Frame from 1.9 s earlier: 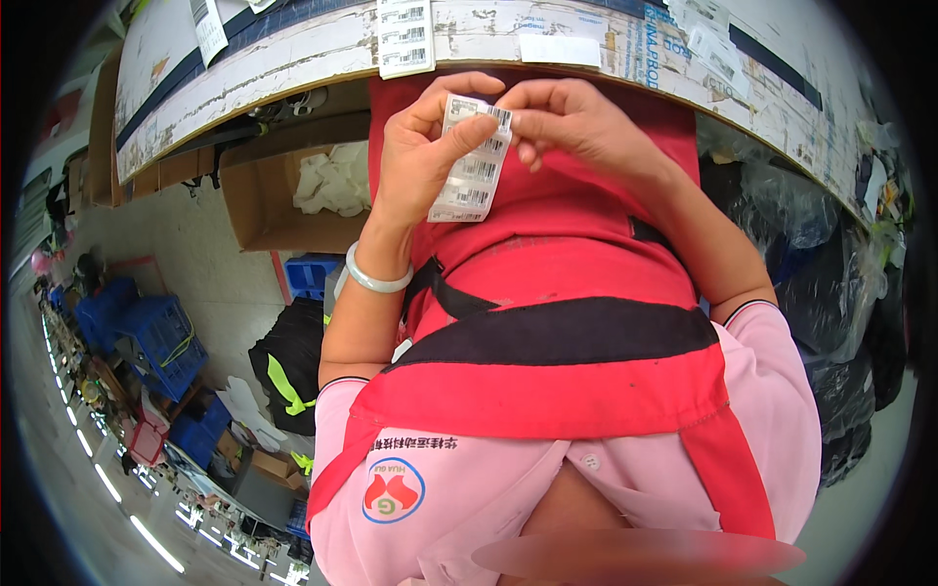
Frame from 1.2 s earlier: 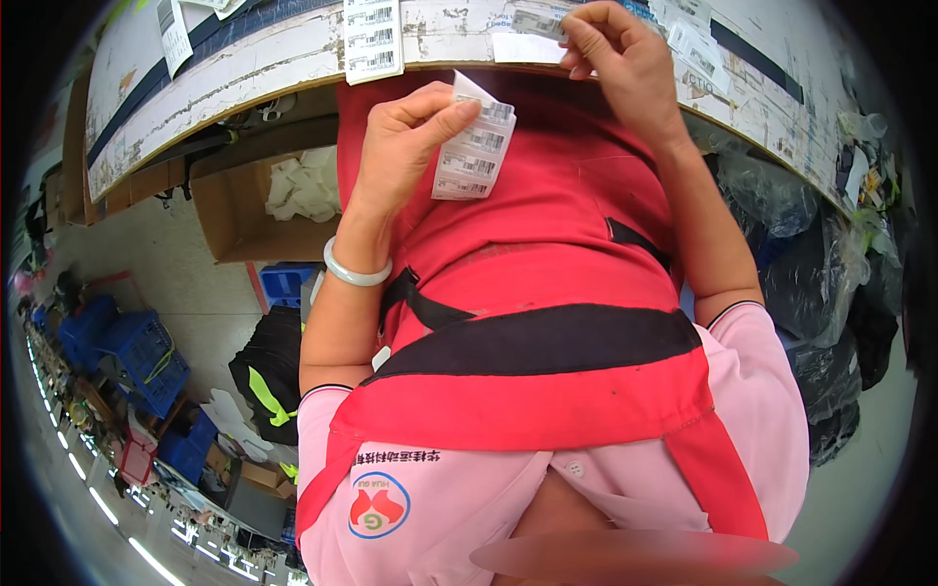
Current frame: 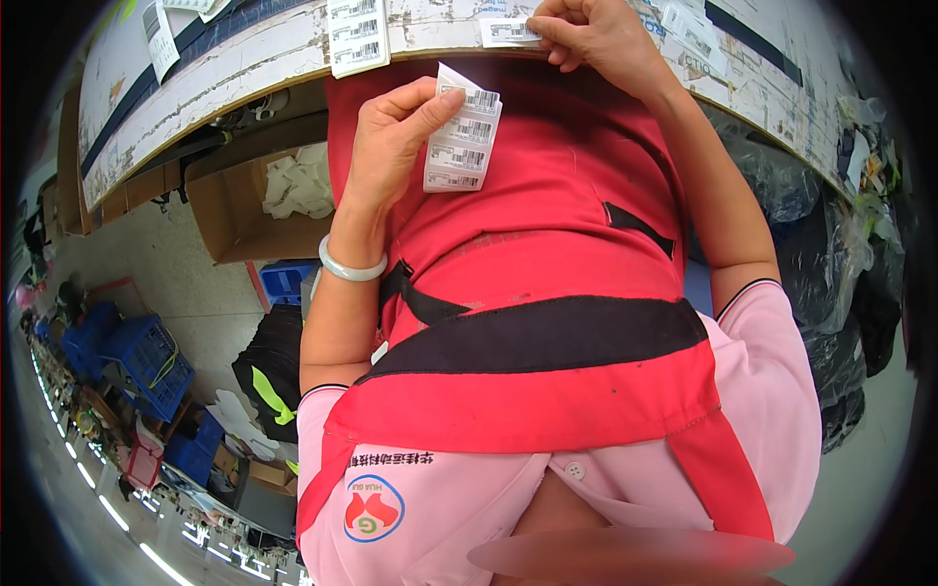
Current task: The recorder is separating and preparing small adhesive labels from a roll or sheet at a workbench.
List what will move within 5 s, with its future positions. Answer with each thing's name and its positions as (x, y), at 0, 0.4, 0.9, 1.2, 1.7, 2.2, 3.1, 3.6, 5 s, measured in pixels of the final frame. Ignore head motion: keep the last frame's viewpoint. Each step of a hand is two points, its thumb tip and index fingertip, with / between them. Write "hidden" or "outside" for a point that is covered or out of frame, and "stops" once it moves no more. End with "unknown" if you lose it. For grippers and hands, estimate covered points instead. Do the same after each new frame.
white label backing strip: (462, 132) (457, 135) (452, 138) (461, 132) (467, 128) (442, 127) (455, 131) (456, 132) (471, 121)
small barcode label: (510, 31) (510, 30) (661, 14) (696, 28) (693, 35) (693, 35) (693, 35) (693, 35) hidden
small barcode label: (473, 100) (469, 100) (462, 100) (476, 95) (476, 88) (492, 59) (514, 30) (509, 30) (697, 36)
small barcode label: (465, 129) (461, 130) (456, 132) (466, 123) (473, 116) (437, 111) (456, 123) (456, 124) (468, 113)
small barcode label: (459, 157) (455, 158) (450, 159) (459, 151) (463, 140) (444, 138) (455, 152) (455, 151) (477, 140)
small barcode label: (453, 182) (450, 183) (446, 185) (455, 177) (456, 164) (450, 161) (456, 178) (456, 179) (482, 166)
right hand: (538, 19)/(539, 29) (533, 21)/(536, 30) (683, 21)/(677, 26) (691, 42)/(709, 41) (510, 86)/(504, 87) (529, 65)/(529, 59) (541, 18)/(541, 26) (536, 18)/(537, 27) (495, 113)/(498, 116)

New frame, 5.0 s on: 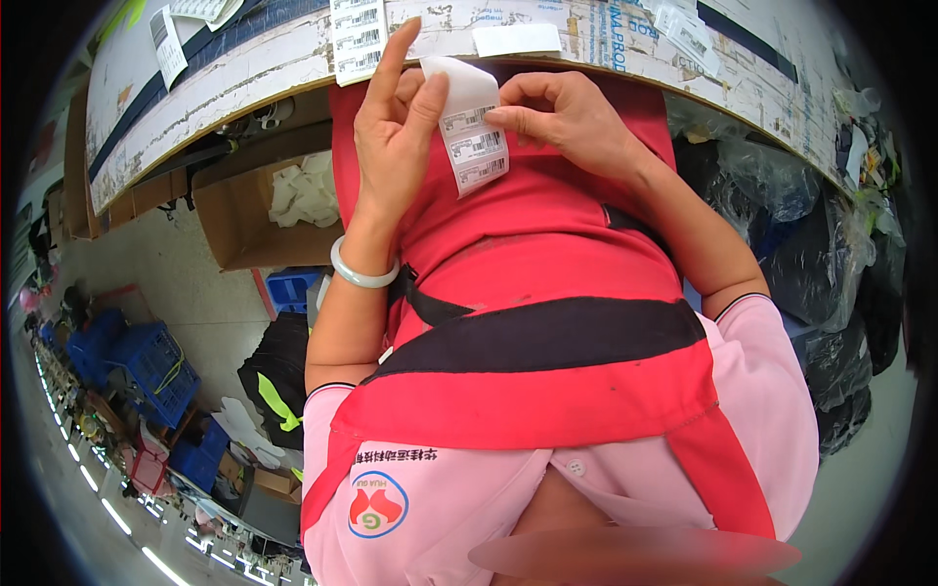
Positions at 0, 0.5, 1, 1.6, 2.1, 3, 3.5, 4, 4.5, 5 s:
white label backing strip: (471, 126) (480, 136) (465, 109) hidden hidden (459, 90) (464, 90) (462, 102) stops
small barcode label: (467, 119) (470, 123) (587, 40) (579, 46) (579, 38) (573, 42) (575, 45) (531, 37) (512, 36) (511, 37)
left hand: (439, 77)/(438, 47) (484, 130)/(486, 116) (446, 81)/(457, 81) (462, 64)/(469, 52) (462, 66)/(470, 56) (451, 70)/(459, 54) (456, 71)/(465, 52) (447, 75)/(457, 57) (454, 81)/(461, 63) (458, 84)/(465, 66)
right hand: (494, 118)/(497, 122) (500, 112)/(502, 104) (577, 29)/outside (592, 42)/outside (594, 25)/outside (542, 53)/outside (547, 69)/outside (557, 26)/(556, 33) (539, 25)/(539, 33) (536, 26)/(537, 33)

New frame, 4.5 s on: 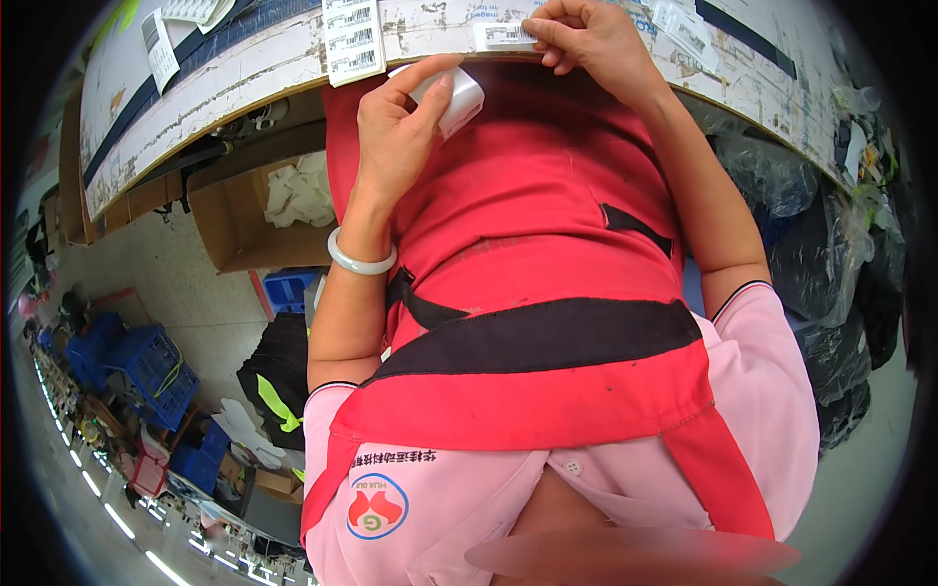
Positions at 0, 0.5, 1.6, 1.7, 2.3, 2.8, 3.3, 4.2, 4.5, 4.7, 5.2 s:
white label backing strip: (460, 100) (463, 101) (474, 107) (475, 106) (472, 123) (465, 131) (470, 132) (475, 118) (473, 118) (465, 114) (404, 156)
small barcode label: (507, 34) (507, 35) (674, 15) (681, 26) (681, 26) (681, 26) (681, 26) hidden hidden hidden hidden
small barcode label: hidden hidden (492, 112) (495, 111) (467, 112) (508, 36) (504, 36) (674, 25) (529, 85) (504, 99) (464, 125)
small barcode label: hidden hidden (504, 133) (510, 132) (485, 138) (480, 156) (486, 156) (494, 139) (496, 130) (483, 126) (416, 164)
small barcode label: hidden hidden (524, 151) (530, 151) (492, 165) (493, 182) (498, 183) (516, 162) (520, 152) (507, 146) (436, 184)
left hand: (449, 80)/(456, 62) (452, 83)/(459, 65) (461, 107)/(467, 82) (463, 106)/(472, 83) (479, 120)/(484, 107) (450, 89)/(471, 103) (457, 95)/(474, 104) (475, 123)/(479, 94) (473, 121)/(482, 98) (459, 111)/(470, 94) (394, 148)/(406, 131)
right hand: (535, 22)/(535, 30) (532, 24)/(533, 31) (669, 26)/(678, 25) (610, 48)/(612, 41) (504, 99)/(500, 96) (528, 22)/(532, 31) (523, 23)/(528, 32) (689, 29)/(696, 27) (543, 103)/(537, 98) (525, 113)/(523, 112) (487, 117)/(484, 105)

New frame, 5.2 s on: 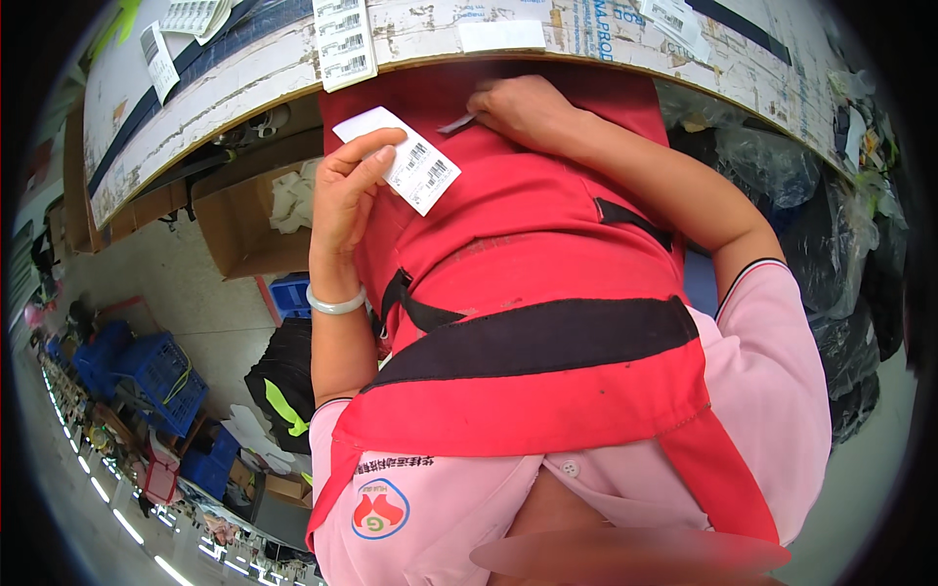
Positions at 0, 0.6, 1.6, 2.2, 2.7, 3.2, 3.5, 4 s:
white label backing strip: (399, 157) (433, 155) (454, 124) (453, 139) (455, 141) (454, 139) (457, 130) (461, 130)
small barcode label: (457, 125) (692, 14) (665, 14) (665, 14) (665, 14) (665, 14) hidden hidden
small barcode label: (410, 164) (447, 166) (458, 131) (491, 32) (488, 34) (486, 33) (528, 12) (661, 7)
small barcode label: (431, 183) (462, 189) (482, 152) (481, 171) (481, 171) (481, 167) (480, 163) (486, 154)
left hand: (388, 150)/(400, 133) (420, 153)/(432, 135) (463, 135)/(475, 131) (431, 106)/(462, 124) (436, 109)/(462, 125) (438, 108)/(464, 125) (448, 124)/(459, 120) (464, 136)/(470, 118)
right hand: (481, 116)/(478, 105) (675, 19)/(659, 28) (497, 110)/(493, 108) (522, 18)/(525, 27) (515, 21)/(520, 30) (510, 23)/(516, 32) (568, 5)/(564, 21) (648, 19)/(657, 16)

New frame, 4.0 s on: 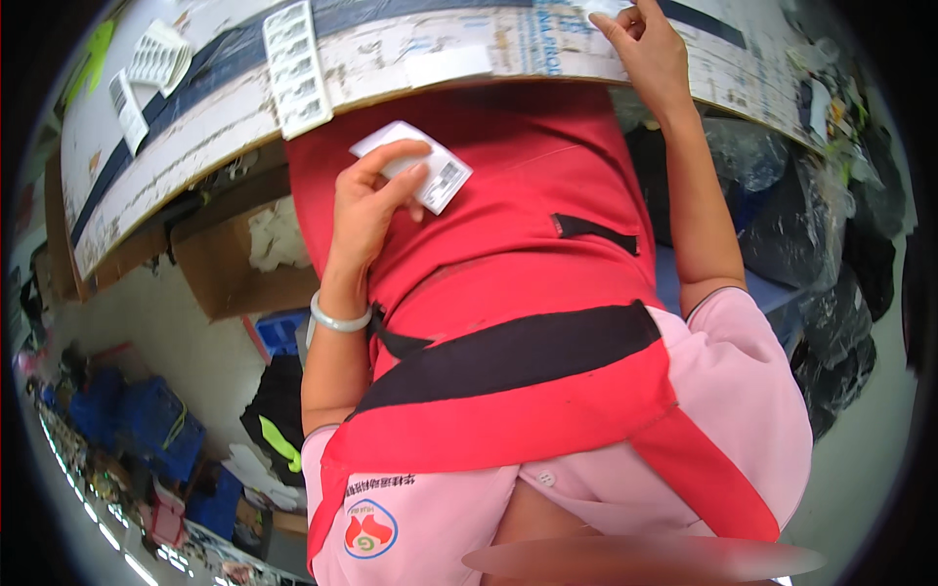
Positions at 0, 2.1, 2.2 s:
small barcode label: (444, 183) (437, 64) (437, 62)
left hand: (421, 169)/(426, 150) (398, 146)/(424, 159) (398, 146)/(425, 159)
right hand: (594, 25)/(603, 20) (462, 49)/(466, 59) (462, 48)/(468, 60)

